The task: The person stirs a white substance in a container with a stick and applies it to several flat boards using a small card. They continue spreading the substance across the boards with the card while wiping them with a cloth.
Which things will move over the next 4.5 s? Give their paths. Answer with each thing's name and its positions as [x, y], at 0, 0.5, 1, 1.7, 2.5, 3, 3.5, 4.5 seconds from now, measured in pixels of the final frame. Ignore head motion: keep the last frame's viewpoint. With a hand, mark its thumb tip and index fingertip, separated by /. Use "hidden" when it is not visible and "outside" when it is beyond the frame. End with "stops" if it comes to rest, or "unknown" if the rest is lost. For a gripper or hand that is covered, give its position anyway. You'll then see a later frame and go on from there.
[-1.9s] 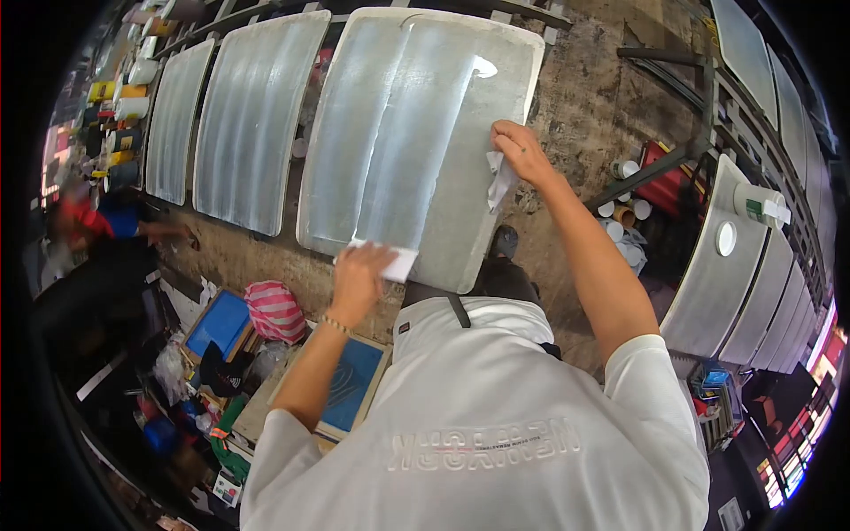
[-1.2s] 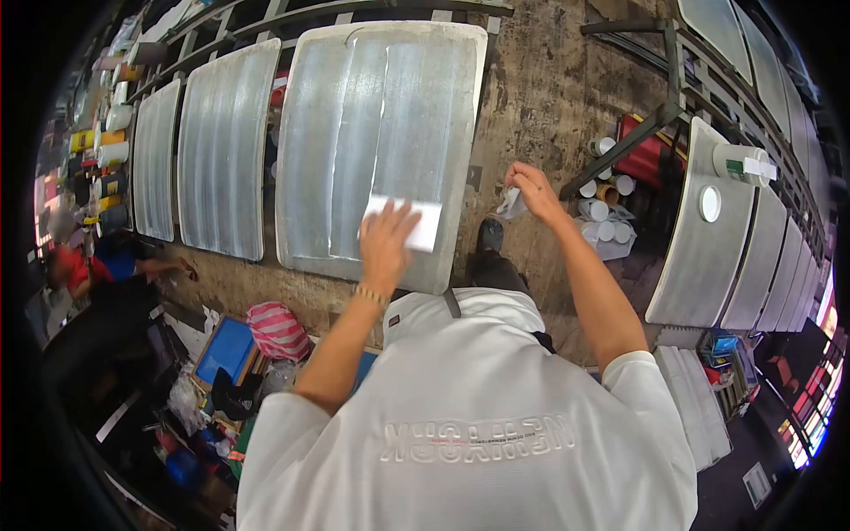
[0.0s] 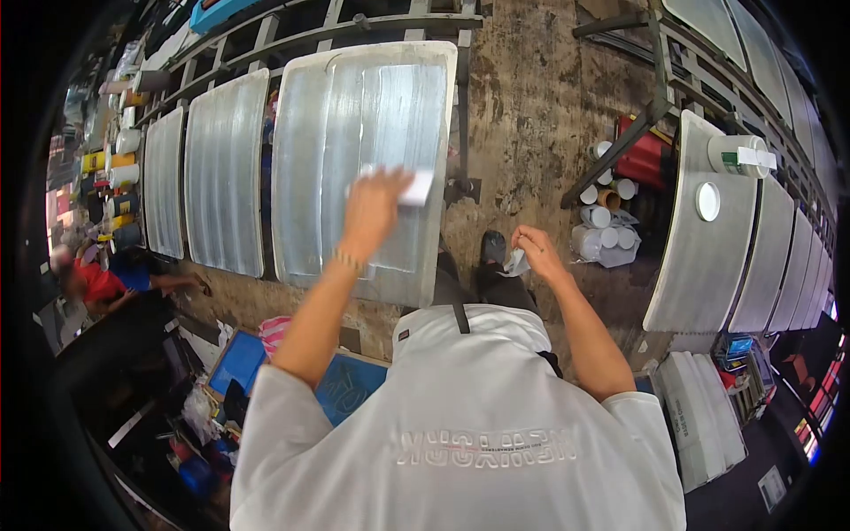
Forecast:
white spreading card: [404, 185] [408, 167] [381, 225] [360, 284] [526, 206] [718, 247] [627, 267] [331, 195]
crumpled white cloth: [515, 263] [519, 266] [516, 275] [499, 277] [552, 319] hidden hidden [491, 295]
left hand: [387, 192]/[410, 172] [394, 179]/[412, 158] [362, 232]/[381, 212] [354, 295]/[367, 274] [522, 212]/[528, 197] [720, 258]/[729, 249] [615, 273]/[636, 258] [320, 210]/[333, 186]
right hand: [519, 237]/[516, 243] [520, 242]/[520, 246] [513, 252]/[513, 256] [497, 254]/[498, 257] [554, 305]/[552, 304] [623, 358]/[620, 356] [606, 335]/[602, 333] [487, 279]/[492, 280]

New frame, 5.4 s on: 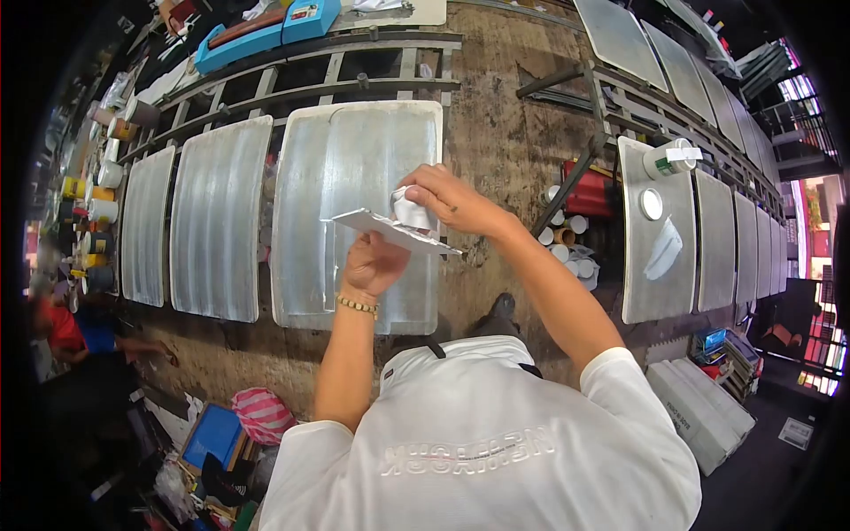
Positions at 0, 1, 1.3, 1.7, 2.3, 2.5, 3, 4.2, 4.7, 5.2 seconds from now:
white spreading card: [390, 231] [323, 147] [338, 116] [328, 244] [312, 130] [313, 149] [306, 356] [332, 339] [377, 121] [377, 366]
crumpled white cloth: [412, 210] [514, 285] [538, 339] [514, 309] [526, 322] [531, 340] [511, 301] [527, 309] [546, 338] [550, 304]
left hand: [367, 233]/[378, 218] [310, 148]/[313, 140] [328, 111]/[332, 106] [322, 256]/[329, 240] [298, 134]/[308, 126] [297, 153]/[310, 142] [302, 367]/[308, 351] [324, 353]/[336, 333] [364, 126]/[371, 118] [368, 374]/[378, 356]
right hand: [410, 191]/[407, 185] [512, 263]/[518, 269] [540, 318]/[545, 328] [515, 290]/[521, 298] [527, 302]/[532, 311] [531, 321]/[536, 330] [508, 282]/[513, 291] [525, 292]/[528, 296] [548, 319]/[550, 323] [549, 287]/[551, 291]

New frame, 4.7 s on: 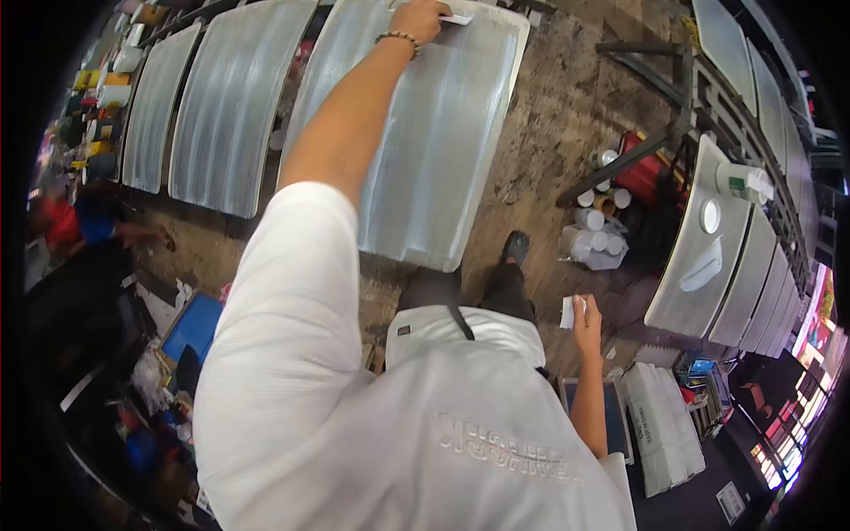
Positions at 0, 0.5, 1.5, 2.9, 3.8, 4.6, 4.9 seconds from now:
white spreading card: [449, 19] [387, 301] [434, 255] [689, 283] [706, 322] [763, 333] [773, 344]
crumpled white cloth: [568, 312] [582, 276] [572, 237] [660, 334] [733, 305] [766, 300] [759, 324]
left hand: [431, 20]/[442, 14] [367, 302]/[384, 284] [413, 265]/[434, 244] [650, 247]/[649, 237] [684, 310]/[679, 306] [729, 321]/[738, 327] [751, 334]/[754, 337]
right hand: [577, 294]/[577, 297] [588, 259]/[586, 263] [575, 219]/[576, 220] [669, 328]/[668, 320] [746, 293]/[735, 302] [769, 303]/[772, 283] [758, 327]/[761, 323]

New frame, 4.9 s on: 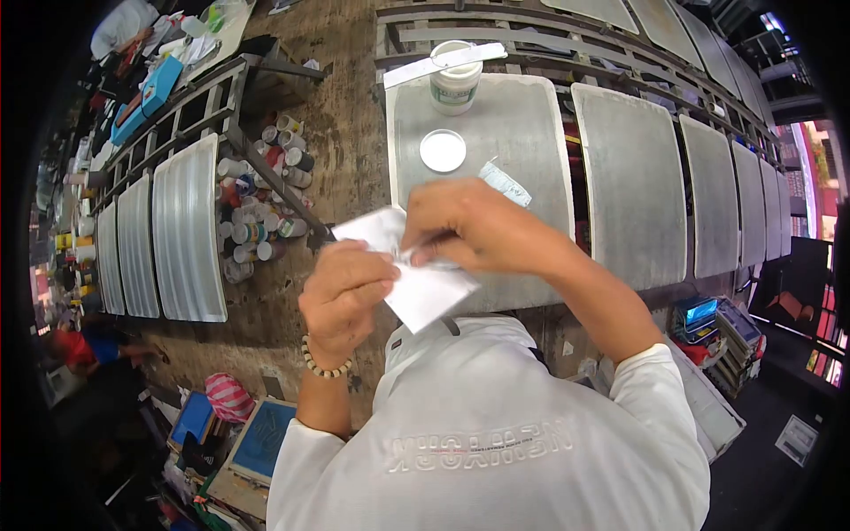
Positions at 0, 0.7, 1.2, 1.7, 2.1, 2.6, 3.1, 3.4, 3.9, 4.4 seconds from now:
white spreading card: [409, 272] [380, 279] [375, 278] [393, 218] [417, 220] [429, 209] stops
crumpled white cloth: [405, 251] [384, 233] [387, 243] [555, 231] [557, 246] [531, 180] [501, 119] [590, 155] [628, 166] [575, 128]
round white lid: [442, 150] [442, 150] [442, 150] [442, 150] [442, 150] [446, 151] [436, 150] [532, 123] [510, 35] [506, 37]
left hand: [387, 278]/[388, 281] [364, 291]/[355, 288] [362, 285]/[357, 279] [379, 215]/[373, 206] [398, 209]/[382, 204] [453, 171]/[440, 124] [455, 162]/[425, 128] [545, 138]/[522, 96] [531, 46]/[500, 22] [486, 134]/[477, 130]
right hand: [424, 254]/[413, 246] [395, 239]/[385, 232] [402, 246]/[386, 234] [556, 221]/[553, 212] [563, 220]/[555, 228] [446, 104]/[475, 62] [504, 100]/[503, 86] [596, 158]/[592, 136] [635, 162]/[631, 154] [581, 123]/[568, 106]

